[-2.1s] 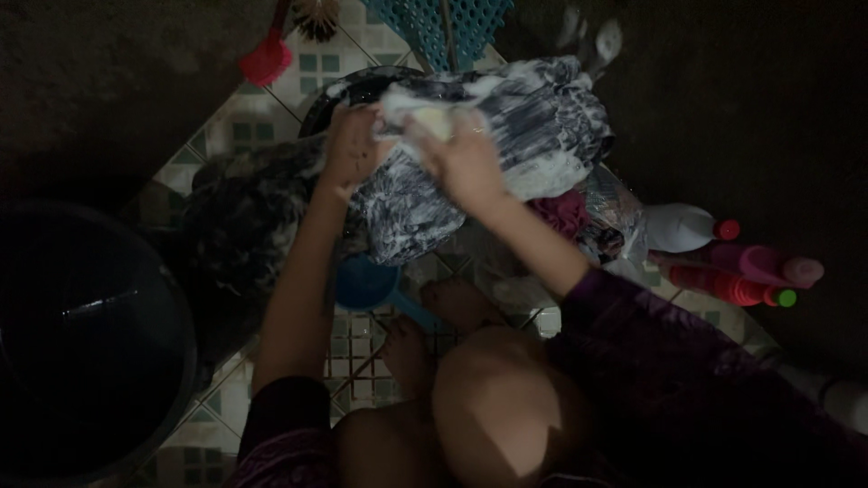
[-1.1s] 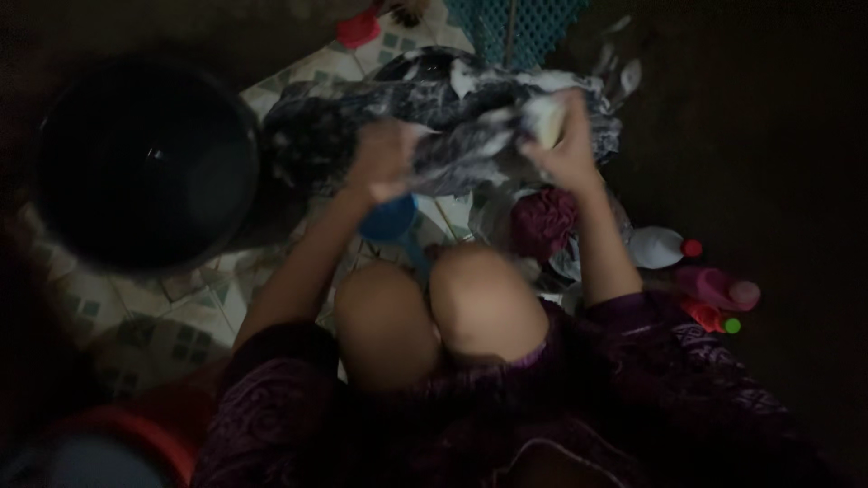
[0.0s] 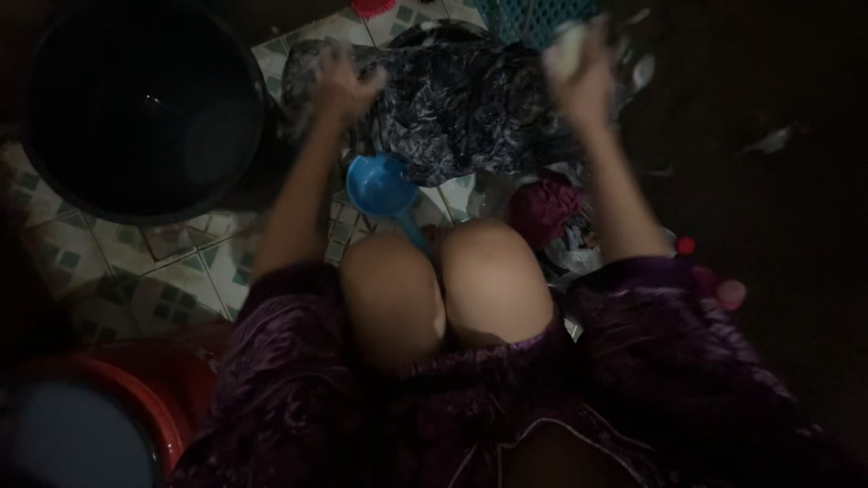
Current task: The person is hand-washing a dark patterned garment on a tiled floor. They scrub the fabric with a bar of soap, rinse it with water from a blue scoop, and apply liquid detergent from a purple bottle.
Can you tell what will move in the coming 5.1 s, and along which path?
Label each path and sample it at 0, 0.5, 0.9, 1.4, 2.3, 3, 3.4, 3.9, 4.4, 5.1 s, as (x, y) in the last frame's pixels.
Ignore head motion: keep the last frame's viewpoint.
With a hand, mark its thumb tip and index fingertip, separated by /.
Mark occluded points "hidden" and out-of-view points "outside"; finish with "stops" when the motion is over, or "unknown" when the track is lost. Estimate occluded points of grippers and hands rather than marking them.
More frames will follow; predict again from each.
dark patterned garment: (458, 108) (487, 109) (486, 105) (522, 99) (529, 94) (517, 99) (542, 96) (529, 100) (504, 113) (548, 101)
pale yellow soap bar: (570, 52) (503, 47) (517, 37) (472, 45) (452, 85) (603, 99) (480, 71) (459, 86) (503, 63) (492, 95)
left hand: (375, 75)/(344, 46) (379, 107)/(377, 80) (383, 102)/(385, 81) (394, 97)/(394, 84) (400, 142)/(404, 116) (454, 68)/(457, 51) (447, 113)/(421, 66) (432, 106)/(430, 94) (438, 109)/(416, 122) (443, 92)/(447, 98)
right hand: (551, 56)/(581, 25) (485, 66)/(489, 31) (495, 54)/(504, 37) (456, 66)/(467, 46) (449, 94)/(460, 74) (598, 103)/(620, 83) (467, 98)/(478, 70) (480, 86)/(479, 62) (487, 79)/(493, 70) (500, 98)/(524, 88)

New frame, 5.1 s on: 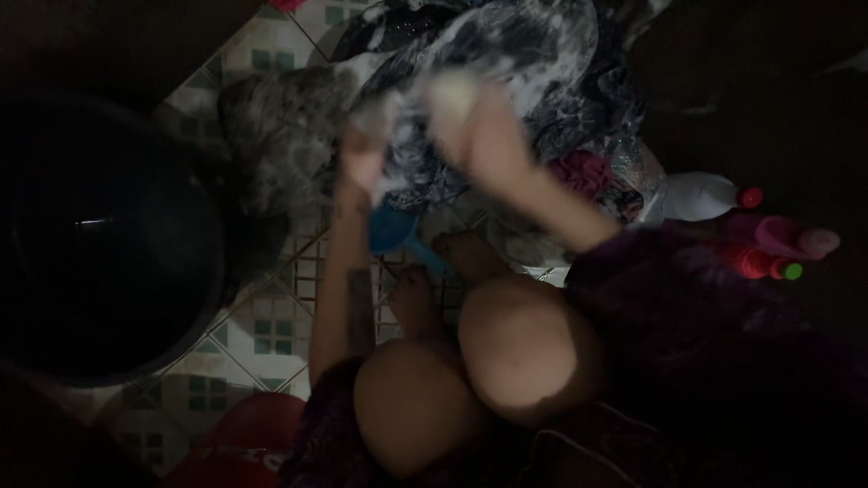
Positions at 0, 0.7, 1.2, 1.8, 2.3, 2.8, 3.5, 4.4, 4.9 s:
dark patterned garment: (522, 84) (468, 100) (463, 111) (489, 95) (480, 88) (465, 106) (458, 104) (504, 60) (501, 18)
pale yellow soap bar: (452, 95) (522, 29) (469, 44) (413, 126) (446, 86) (495, 56) (592, 18) (613, 95) outside
left hand: (392, 114)/(397, 111) (328, 85)/(302, 80) (326, 90)/(308, 73) (317, 85)/(309, 73) (312, 85)/(296, 69) (319, 90)/(309, 81) (411, 169)/(387, 132) (392, 67)/(389, 27) unknown
right hand: (462, 97)/(488, 73) (504, 41)/(509, 20) (449, 74)/(435, 52) (441, 123)/(429, 107) (479, 97)/(488, 80) (489, 76)/(491, 62) (582, 54)/outside (606, 132)/(613, 78) (714, 8)/outside

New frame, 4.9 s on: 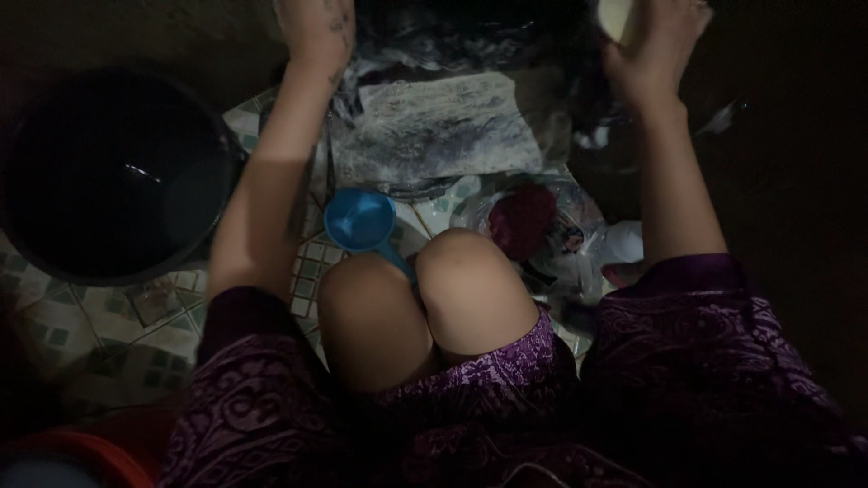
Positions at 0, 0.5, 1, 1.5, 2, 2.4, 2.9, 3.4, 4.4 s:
dark patterned garment: (475, 34) (478, 12) (419, 106) (425, 99) (429, 101) (432, 104) (437, 115) (459, 115) (449, 97)
pale yellow soap bar: (616, 16) outside (435, 64) (455, 32) (474, 21) (512, 48) (520, 57) (404, 59) (417, 82)
right hand: (613, 45)/outside (652, 1)/outside (426, 83)/(438, 35) (433, 46)/(441, 22) (449, 44)/(454, 36) (483, 58)/(490, 45) (493, 72)/(504, 75) (390, 77)/(410, 62) (401, 85)/(417, 62)

